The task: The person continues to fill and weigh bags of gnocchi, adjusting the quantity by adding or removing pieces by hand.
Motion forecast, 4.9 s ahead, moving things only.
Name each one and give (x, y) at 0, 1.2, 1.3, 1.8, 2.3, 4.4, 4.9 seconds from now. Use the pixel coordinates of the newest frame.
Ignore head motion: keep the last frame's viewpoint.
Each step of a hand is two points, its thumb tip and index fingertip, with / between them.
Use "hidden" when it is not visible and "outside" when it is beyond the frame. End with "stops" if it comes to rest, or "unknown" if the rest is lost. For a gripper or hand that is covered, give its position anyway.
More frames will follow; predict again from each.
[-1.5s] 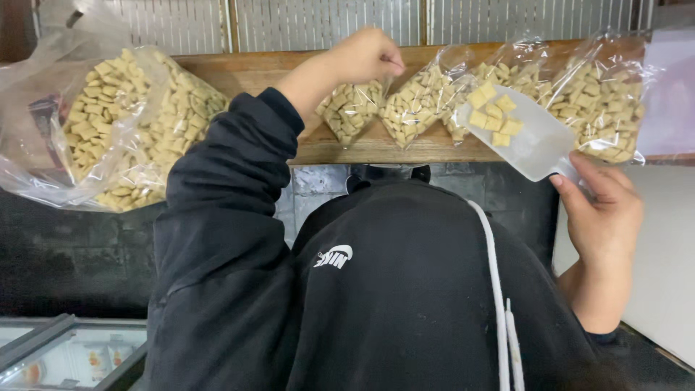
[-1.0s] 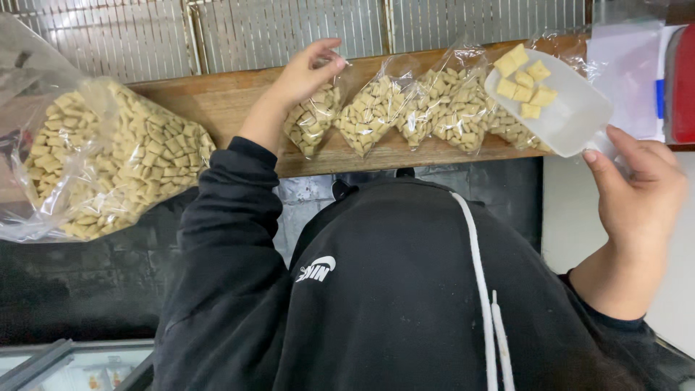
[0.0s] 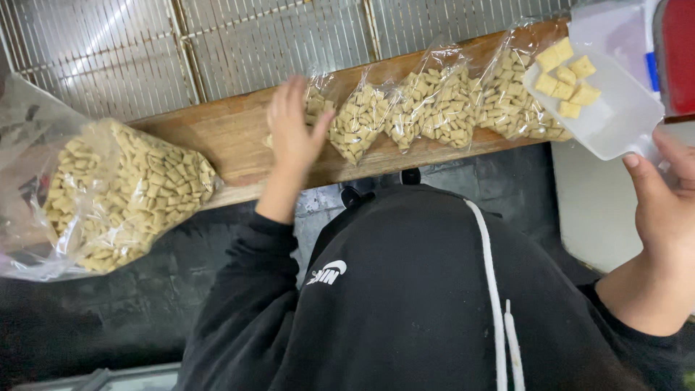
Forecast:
translucent white plastic scoop: (599, 102) outside outside outside outside outside outside
small clear plastic bag: hidden hidden hidden hidden (569, 49) (268, 167) (241, 160)
left hand: (332, 105)/(304, 75) (511, 161)/(511, 115) (525, 157)/(512, 110) (593, 4)/outside outside (314, 118)/(290, 109) (588, 21)/outside
right hand: (628, 156)/(653, 127) outside outside outside outside outside outside

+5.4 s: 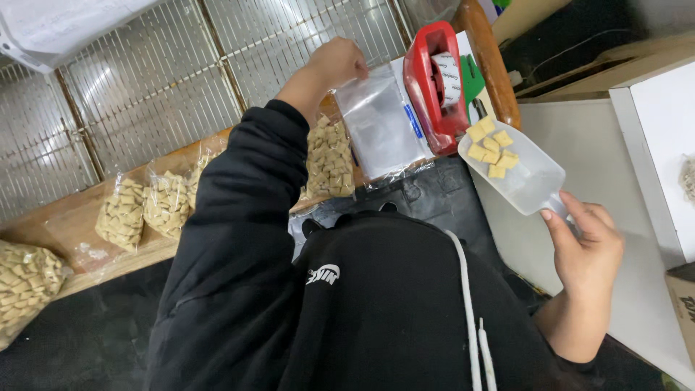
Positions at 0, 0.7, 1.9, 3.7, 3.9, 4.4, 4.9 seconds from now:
translucent white plastic scoop: (516, 168) (506, 162) (268, 170) (56, 235) (21, 240) outside outside
large clear bag of gnocchi: (26, 285) (26, 285) (26, 285) outside outside (19, 272) (25, 275)
small clear plastic bag: (375, 119) (362, 105) (208, 315) hidden hidden hidden hidden
left hand: (367, 74)/(363, 76) (357, 58)/(348, 73) (218, 322)/(215, 329) outside outside outside outside
right hand: (546, 213)/(563, 194) (540, 205)/(556, 185) (309, 192)/(305, 167) (88, 229)/(70, 211) (56, 241)/(34, 223) outside outside

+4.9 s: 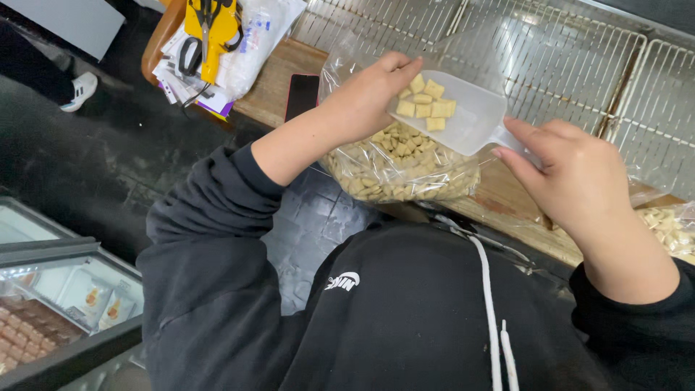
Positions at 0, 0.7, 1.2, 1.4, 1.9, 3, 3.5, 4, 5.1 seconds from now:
translucent white plastic scoop: (452, 113) (455, 119) (493, 87) (526, 49) (517, 22) (494, 47) (434, 116) (411, 119) (402, 141)
large clear bag of gnocchi: (400, 147) (402, 145) (406, 134) (408, 133) (407, 139) (401, 140) (403, 147) stops
small clear plastic bag: hidden hidden hidden hidden hidden hidden (250, 196) (366, 225) hidden
left hand: (387, 113)/(419, 58) (383, 103)/(409, 43) (377, 98)/(401, 39) (392, 98)/(410, 44) (418, 98)/(429, 53) (392, 125)/(391, 120) (223, 174)/(217, 195) (382, 214)/(377, 217) (370, 207)/(361, 208)
right hand: (502, 155)/(510, 119) (507, 155)/(510, 126) (552, 127)/(564, 124) (497, 122)/(518, 141) (455, 95)/(466, 106) (455, 105)/(469, 118) (478, 129)/(497, 131) (456, 133)/(460, 131) (428, 153)/(442, 166)

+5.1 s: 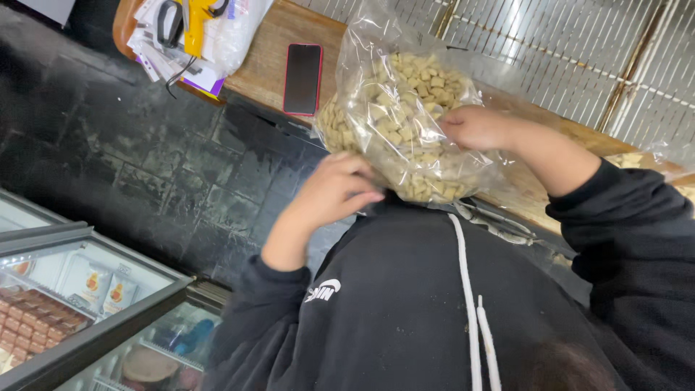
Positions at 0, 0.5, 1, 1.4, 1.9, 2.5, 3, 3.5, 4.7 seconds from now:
translucent white plastic scoop: (410, 117) (437, 116) (457, 111) (467, 109) (464, 101) (471, 102) (499, 109) (495, 99) (456, 100)
small clear plastic bag: hidden (400, 83) (460, 163) (460, 80) (372, 154) (389, 151) (387, 113) (406, 125) (413, 117)
left hand: (383, 197)/(371, 196) (408, 68)/(362, 64) (475, 166)/(445, 151) (471, 56)/(437, 63) (371, 134)/(358, 139) (391, 146)/(392, 146) (349, 84)/(360, 87) (386, 95)/(385, 108) (411, 93)/(414, 100)
right hand: (439, 130)/(454, 144) (460, 121)/(460, 136) (481, 125)/(477, 143) (492, 117)/(484, 131) (488, 113)/(486, 131) (495, 118)/(499, 140) (536, 127)/(526, 141) (548, 116)/(583, 145) (482, 99)/(508, 130)

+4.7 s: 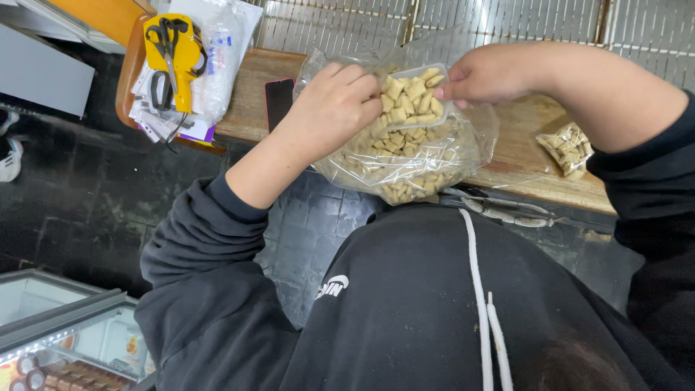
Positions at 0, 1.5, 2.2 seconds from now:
translucent white plastic scoop: (410, 98) (422, 59) (393, 88)
small clear plastic bag: (375, 122) (383, 118) (354, 137)
left hand: (368, 101)/(370, 106) (393, 102)/(387, 102) (351, 180)/(347, 175)
right hand: (432, 91)/(465, 113) (566, 126)/(542, 89) (433, 105)/(435, 109)

